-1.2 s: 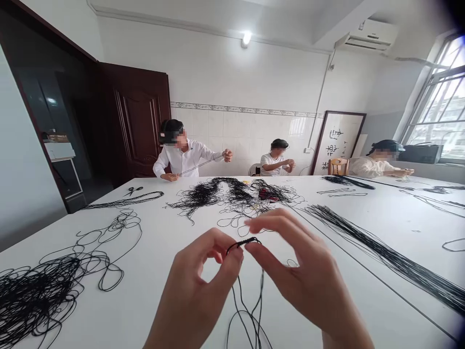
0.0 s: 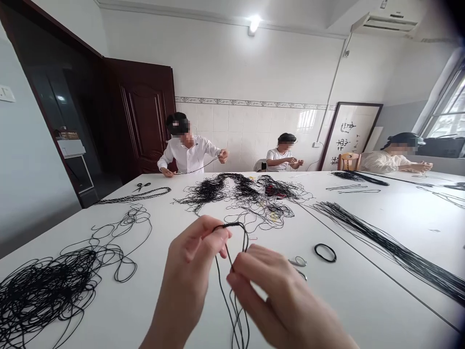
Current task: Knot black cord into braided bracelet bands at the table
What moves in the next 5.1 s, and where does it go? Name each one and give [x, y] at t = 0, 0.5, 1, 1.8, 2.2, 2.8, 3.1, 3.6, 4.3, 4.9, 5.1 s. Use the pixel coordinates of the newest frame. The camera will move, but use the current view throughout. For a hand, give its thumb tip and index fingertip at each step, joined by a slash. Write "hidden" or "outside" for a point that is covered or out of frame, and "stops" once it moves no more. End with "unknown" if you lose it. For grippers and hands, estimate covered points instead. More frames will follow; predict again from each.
black knotted cord: [234, 227] [247, 263] [209, 270] [227, 246] [236, 229] [228, 189] [230, 173] [233, 134] [245, 112] [249, 99] [256, 89]
left hand: [220, 227]/[219, 247] [233, 255]/[231, 295] [186, 232]/[177, 254] [204, 206]/[202, 223] [239, 183]/[236, 199] [226, 188]/[237, 204] [225, 222]/[237, 234] [224, 255]/[233, 272] [225, 267]/[235, 280] [223, 270]/[231, 281] [233, 285]/[237, 300]
right hand: [237, 272]/[252, 299] [279, 235]/[285, 251] [262, 236]/[259, 265] [240, 214]/[236, 221] [234, 178]/[233, 183] [240, 77]/[236, 82] [251, 8]/[246, 19] outside outside outside outside

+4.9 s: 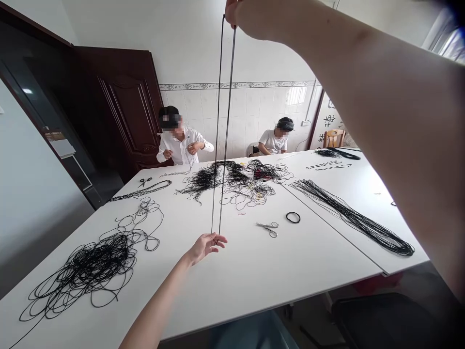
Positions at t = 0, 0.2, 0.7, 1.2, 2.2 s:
black knotted cord: [223, 131] [226, 128] [229, 215] [227, 215] [239, 213]
left hand: [219, 232]/[225, 239] [226, 239]/[229, 247] [216, 178]/[219, 187] [235, 187]/[228, 194] [225, 161]/[222, 173]
right hand: [229, 17]/[226, 24] [238, 12]/[233, 19] [227, 178]/[222, 183] [231, 186]/[230, 189] [234, 187]/[238, 200]

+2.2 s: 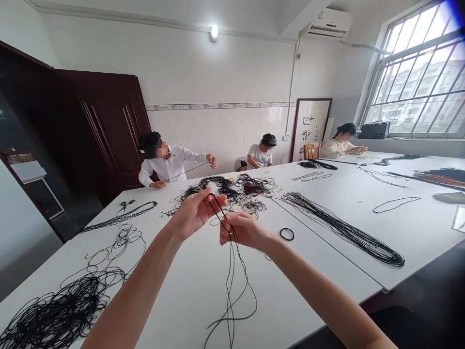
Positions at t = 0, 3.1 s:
black knotted cord: [231, 247] [159, 228]
left hand: [213, 187]/[210, 201] [72, 178]/[76, 177]
right hand: [224, 216]/[229, 230] [247, 263]/[251, 276]

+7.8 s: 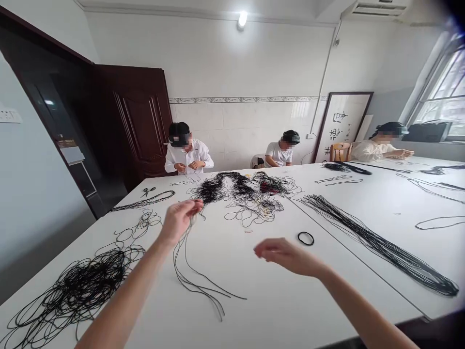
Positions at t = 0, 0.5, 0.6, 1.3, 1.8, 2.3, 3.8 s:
black knotted cord: [182, 254] [245, 254] [245, 255] [244, 268] [244, 275] [240, 262] [212, 226]
left hand: [192, 200]/[196, 204] [240, 225]/[244, 238] [240, 225]/[244, 239] [239, 244]/[244, 257] [245, 242]/[245, 255] [234, 214]/[232, 233] [214, 226]/[217, 234]
right hand: [263, 255]/[258, 256] [247, 228]/[244, 232] [246, 227]/[246, 234] [251, 237]/[254, 246] [249, 238]/[249, 244] [230, 212]/[236, 221] [205, 135]/[207, 141]

